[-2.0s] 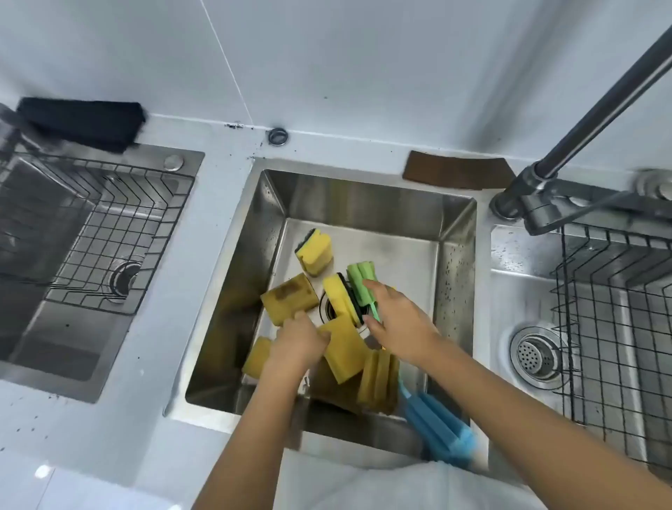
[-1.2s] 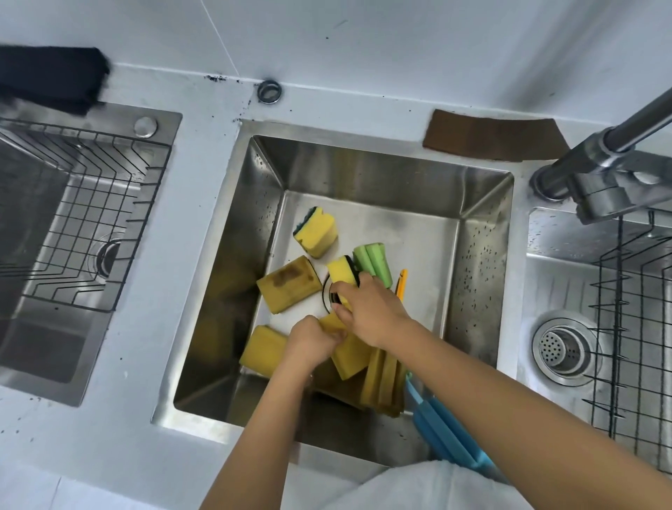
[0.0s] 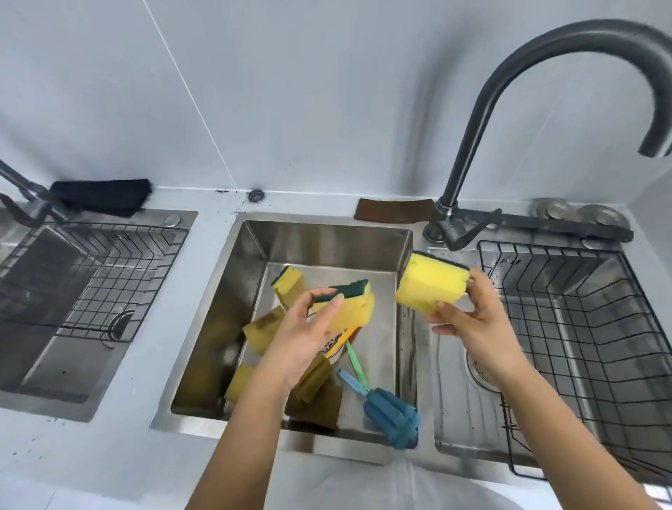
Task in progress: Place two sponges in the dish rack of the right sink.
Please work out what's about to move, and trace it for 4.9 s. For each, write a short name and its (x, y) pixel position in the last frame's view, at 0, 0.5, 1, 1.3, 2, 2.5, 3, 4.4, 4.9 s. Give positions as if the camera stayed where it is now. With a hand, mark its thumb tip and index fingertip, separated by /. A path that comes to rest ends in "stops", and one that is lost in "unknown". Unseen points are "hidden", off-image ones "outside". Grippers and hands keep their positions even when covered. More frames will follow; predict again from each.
yellow sponge with green scouring pad: (345, 305) (419, 313) (554, 312) (555, 304) (528, 303) (528, 303) (535, 301) stops
yellow sponge with dark green scouring pad: (433, 284) (529, 321) (633, 340) (624, 322) (569, 305) (574, 302) (577, 301) (587, 304) (587, 304)
left hand: (348, 298)/(343, 295) (417, 328)/(404, 292) (558, 323)/(550, 311) (553, 309)/(528, 299) (523, 310)/(506, 294) (522, 309)/(506, 293) (529, 308)/(516, 292) (544, 301)/(530, 291) (413, 286)/(419, 280)
right hand: (435, 301)/(445, 268) (563, 313)/(561, 322) (640, 354)/outside (637, 321)/(656, 299) (591, 337)/(592, 297) (590, 349)/(596, 302) (588, 336)/(580, 297) (578, 339)/(582, 308) (465, 332)/(455, 307)

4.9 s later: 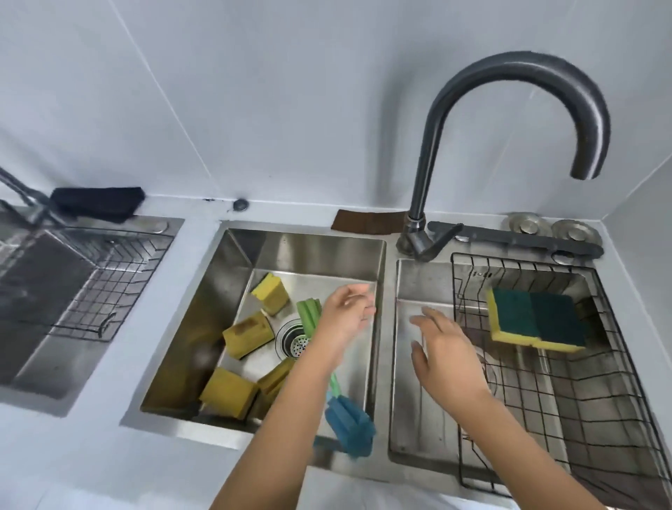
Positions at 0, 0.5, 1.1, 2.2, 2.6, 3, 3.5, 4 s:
grooved yellow sponge with dark green pad: (229, 392) (229, 392) (237, 398) (232, 334) (250, 316) (311, 310) (487, 334) (546, 360)
stained yellow sponge with green pad: (285, 409) (285, 409) (296, 408) (298, 317) (324, 313) (402, 326) (546, 351) (611, 382)
left hand: (368, 297)/(372, 291) (224, 339)/(230, 329) (232, 379)/(246, 372) (238, 317)/(237, 321) (246, 308)/(257, 299) (313, 323)/(304, 294) (468, 317)/(480, 322) (527, 364)/(530, 328)
right hand: (418, 343)/(411, 318) (302, 355)/(288, 333) (291, 390)/(281, 371) (301, 333)/(294, 305) (319, 331)/(331, 306) (431, 324)/(412, 322) (573, 357)/(566, 351) (619, 390)/(622, 384)

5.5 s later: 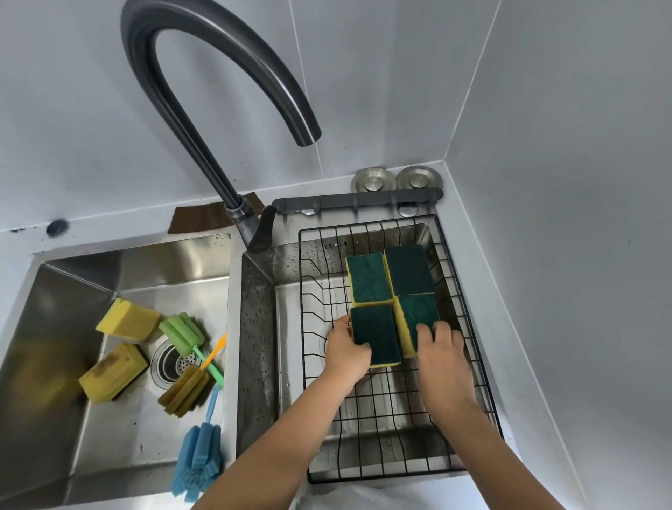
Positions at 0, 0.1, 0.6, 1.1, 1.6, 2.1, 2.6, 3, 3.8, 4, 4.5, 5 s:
brown-stained yellow sponge with green pad: (112, 372) (112, 372) (112, 372) (112, 372) (112, 372) (112, 372) (112, 372) (112, 372) (126, 359) (135, 364) (104, 358) (64, 357)
grooved yellow sponge with green pad: (128, 320) (128, 320) (128, 320) (128, 320) (128, 320) (128, 320) (128, 320) (128, 320) (123, 323) (138, 324) (143, 308) (113, 317)
left hand: (366, 346)/(357, 316) (369, 343)/(360, 313) (363, 336)/(351, 302) (366, 336)/(359, 309) (353, 343)/(350, 312) (256, 344)/(261, 320) (69, 380)/(65, 369) (57, 385)/(59, 371) (124, 371)/(115, 344) (126, 379)/(120, 346) (92, 355)/(95, 346) (50, 356)/(53, 343)
right hand: (427, 363)/(421, 323) (423, 363)/(415, 324) (424, 360)/(417, 322) (404, 345)/(412, 326) (397, 344)/(403, 329) (305, 361)/(308, 344) (139, 376)/(143, 357) (92, 359)/(103, 344) (125, 341)/(93, 313) (119, 347)/(119, 322) (121, 312)/(143, 280) (82, 334)/(109, 316)

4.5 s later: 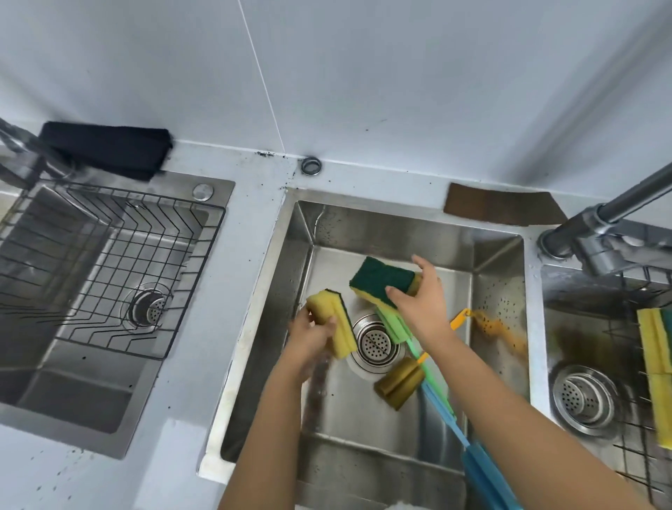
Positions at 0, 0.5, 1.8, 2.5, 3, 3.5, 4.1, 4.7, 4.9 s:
brown-stained yellow sponge with green pad: (333, 322) (362, 330) outside outside outside outside stops
grooved yellow sponge with green pad: (383, 283) (406, 299) outside outside outside outside outside outside outside
left hand: (334, 319)/(320, 304) (354, 325)/(356, 311) outside outside outside outside outside outside outside
right hand: (387, 287)/(408, 256) (414, 318)/(430, 303) outside outside outside outside outside outside outside

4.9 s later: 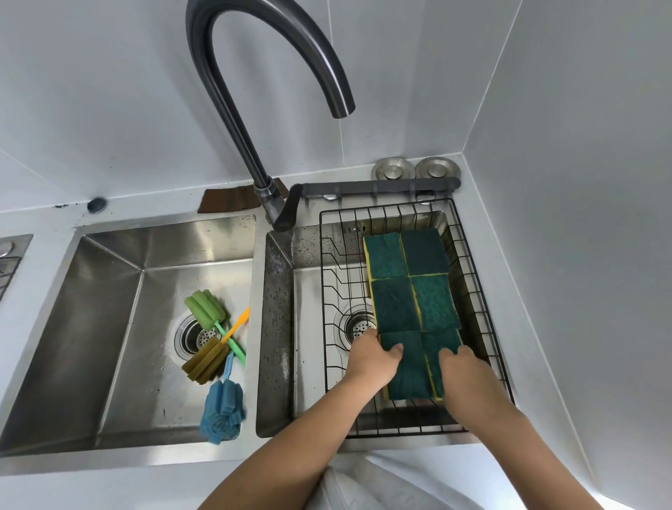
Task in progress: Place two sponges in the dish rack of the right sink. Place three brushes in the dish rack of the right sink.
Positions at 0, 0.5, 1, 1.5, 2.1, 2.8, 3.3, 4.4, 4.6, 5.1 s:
grooved yellow sponge with green pad: (441, 358) (440, 351) (439, 349) (453, 363) stops
orange-handled yellow sponge brush: (217, 347) (217, 347) (217, 347) (217, 347) (205, 343) (186, 341) (160, 336) (345, 316) (350, 314) (354, 316)
blue sponge brush: (223, 402) (223, 402) (223, 402) (223, 402) (209, 384) (211, 388) (221, 391) (384, 357) (384, 351) (377, 353)
left hand: (400, 344)/(389, 334) (399, 346)/(382, 332) (386, 350)/(377, 339) (188, 322)/(192, 309) (201, 355)/(199, 344) (186, 350)/(189, 353) (181, 350)/(180, 348) (360, 320)/(333, 303) (359, 314)/(337, 298) (352, 316)/(350, 296)
right hand: (448, 385)/(444, 365) (439, 377)/(442, 355) (417, 367)/(433, 367) (254, 361)/(251, 327) (195, 402)/(217, 368) (208, 371)/(207, 362) (195, 378)/(230, 364) (377, 333)/(398, 349) (375, 330)/(394, 341) (361, 377)/(370, 336)

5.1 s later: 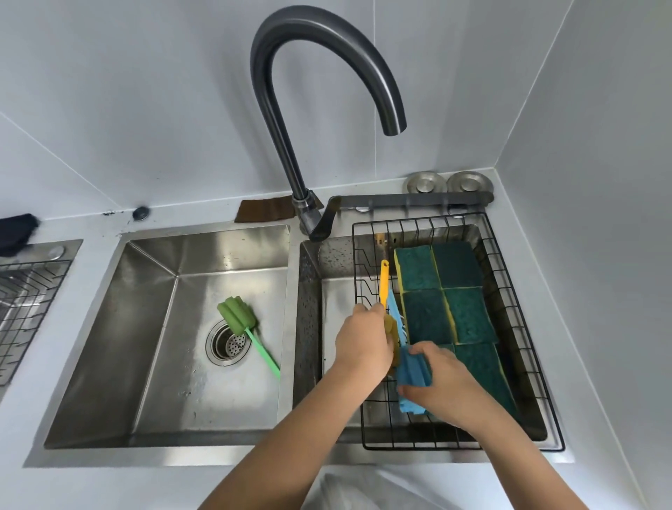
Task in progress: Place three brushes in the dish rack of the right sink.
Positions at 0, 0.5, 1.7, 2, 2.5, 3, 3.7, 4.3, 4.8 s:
orange-handled yellow sponge brush: (388, 326) (387, 322) (385, 334) (384, 335) (376, 295) stops
blue sponge brush: (411, 365) (407, 367) (402, 379) (398, 379) (393, 303) stops
green sponge brush: (244, 325) (244, 325) (244, 325) (244, 325) (244, 325) (247, 328) (237, 289) (308, 246) (383, 276)
left hand: (388, 327)/(385, 307) (385, 333)/(388, 312) (398, 344)/(394, 340) (380, 342)/(386, 325) (254, 337)/(247, 329) (276, 354)/(258, 362) (261, 329)/(262, 319) (315, 316)/(316, 309) (397, 332)/(387, 320)
right hand: (397, 388)/(404, 347) (408, 391)/(406, 348) (403, 382)/(398, 366) (389, 371)/(389, 357) (343, 337)/(357, 302) (352, 342)/(364, 309) (353, 341)/(363, 308) (354, 332)/(357, 311) (396, 375)/(395, 354)

